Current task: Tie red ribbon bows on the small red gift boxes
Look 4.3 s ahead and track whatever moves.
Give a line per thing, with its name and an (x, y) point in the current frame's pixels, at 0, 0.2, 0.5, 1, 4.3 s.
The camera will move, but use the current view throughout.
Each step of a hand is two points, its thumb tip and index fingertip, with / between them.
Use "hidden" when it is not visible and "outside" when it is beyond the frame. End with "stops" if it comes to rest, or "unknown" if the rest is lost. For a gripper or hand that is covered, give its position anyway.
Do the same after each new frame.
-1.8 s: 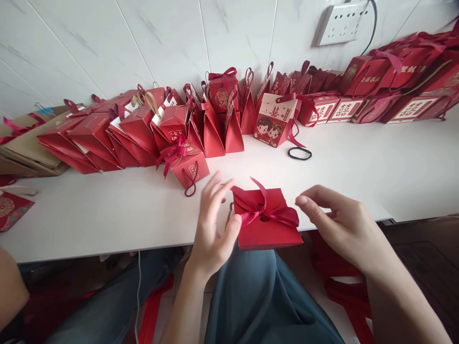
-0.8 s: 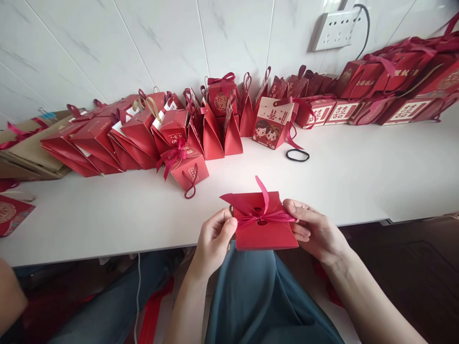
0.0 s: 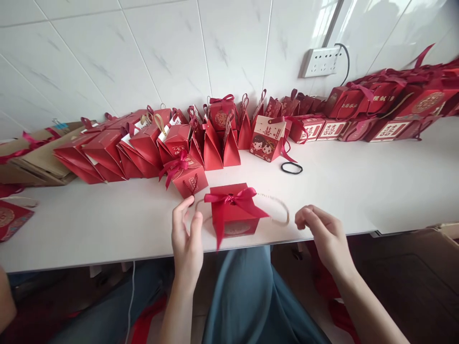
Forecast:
red gift box with gold emblem and rope handle: (234, 211) (234, 211) (236, 210) (244, 210) hidden
red gift box with white label and ribbon: (188, 177) (188, 177) (188, 177) (188, 177) (210, 186)
left hand: (198, 209)/(195, 198) (211, 211)/(207, 199) (218, 217)/(209, 217) (214, 219)/(216, 234) (177, 177)/(184, 180)
right hand: (299, 209)/(297, 226) (274, 218)/(274, 196) (243, 238)/(255, 180) (247, 229)/(263, 184) (274, 205)/(268, 193)

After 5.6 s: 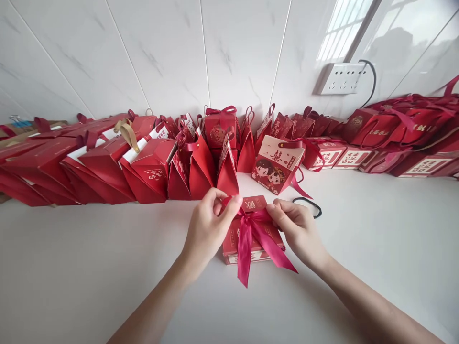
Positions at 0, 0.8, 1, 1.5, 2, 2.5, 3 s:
red gift box with white label and ribbon: (251, 231) (248, 226) (249, 225) (250, 222) (250, 217) (259, 200) (261, 203)
left hand: (240, 195)/(226, 211) (226, 201)/(215, 221) (226, 202)/(217, 221) (223, 194)/(213, 216) (231, 199)/(220, 216) (250, 230)/(248, 238) (255, 253)/(266, 257)
right hand: (265, 201)/(282, 227) (267, 202)/(283, 222) (268, 201)/(283, 220) (283, 250)/(270, 184) (263, 237)/(264, 177) (259, 222)/(292, 176) (258, 227)/(298, 181)

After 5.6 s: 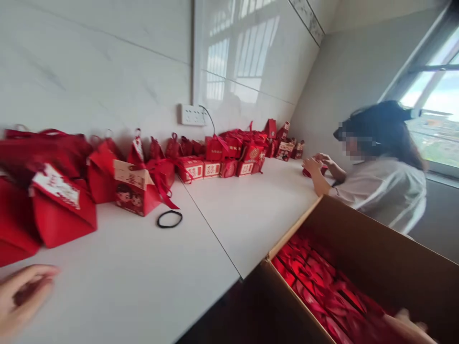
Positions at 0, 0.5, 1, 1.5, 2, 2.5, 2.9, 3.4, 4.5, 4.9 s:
red gift box with white label and ribbon: (191, 170) (191, 170) (191, 170) (185, 173) (188, 178) (26, 286) outside (6, 300) outside (9, 297)

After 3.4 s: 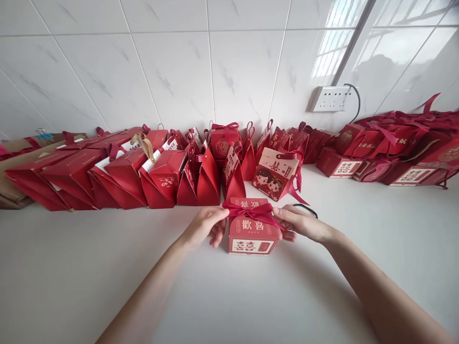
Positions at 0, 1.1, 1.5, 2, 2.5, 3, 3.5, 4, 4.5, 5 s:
red gift box with white label and ribbon: (252, 227) (253, 226) (252, 226) (260, 241) (262, 242) (251, 245) (252, 247) (248, 251) (248, 251) (246, 263)
left hand: (231, 209)/(222, 229) (148, 188)/(153, 207) (236, 219)/(239, 201) (250, 237)/(253, 213) (251, 241)/(255, 223) (252, 231)/(248, 233) (248, 226)/(246, 237) (231, 211)/(229, 217) (182, 187)/(178, 197) (219, 132)/(222, 157)
right hand: (269, 208)/(286, 236) (356, 170)/(354, 198) (264, 210)/(267, 207) (263, 232)/(262, 233) (269, 222)/(272, 234) (254, 225)/(257, 234) (253, 230)/(256, 238) (258, 245)/(268, 250) (302, 193)/(301, 214) (277, 158)/(275, 168)

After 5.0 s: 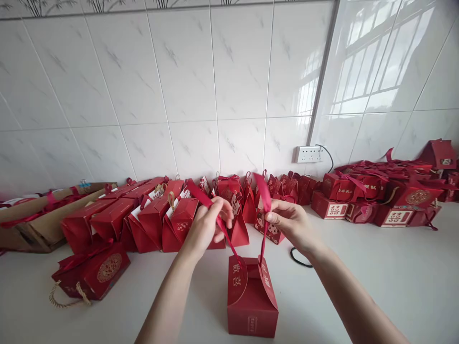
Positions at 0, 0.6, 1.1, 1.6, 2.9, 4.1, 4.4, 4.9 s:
red gift box with white label and ribbon: (252, 297) (249, 269) (249, 273) (250, 281) stops
left hand: (230, 200)/(231, 213) (248, 207)/(252, 214) (247, 207)/(238, 234) (260, 234)/(242, 253) (250, 205)/(251, 225) (249, 207)/(246, 223) (250, 209)/(250, 221) (251, 207)/(250, 214)
right hand: (263, 216)/(265, 220) (258, 214)/(262, 226) (264, 216)/(265, 226) (254, 229)/(254, 240) (260, 212)/(256, 215) (262, 223)/(262, 228) (262, 219)/(261, 214) (258, 221)/(249, 219)

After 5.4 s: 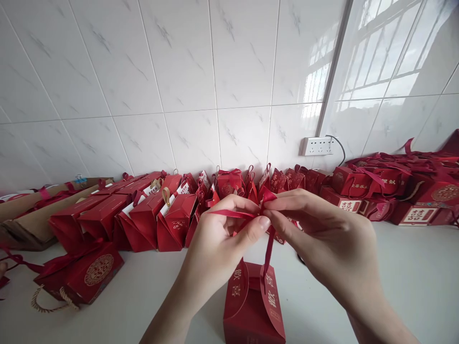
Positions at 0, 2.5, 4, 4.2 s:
left hand: (269, 216)/(264, 217) (230, 266)/(230, 259) (236, 292)/(221, 300) (235, 287)/(228, 298)
right hand: (268, 210)/(264, 215) (307, 274)/(307, 259) (274, 292)/(292, 309) (281, 282)/(307, 329)

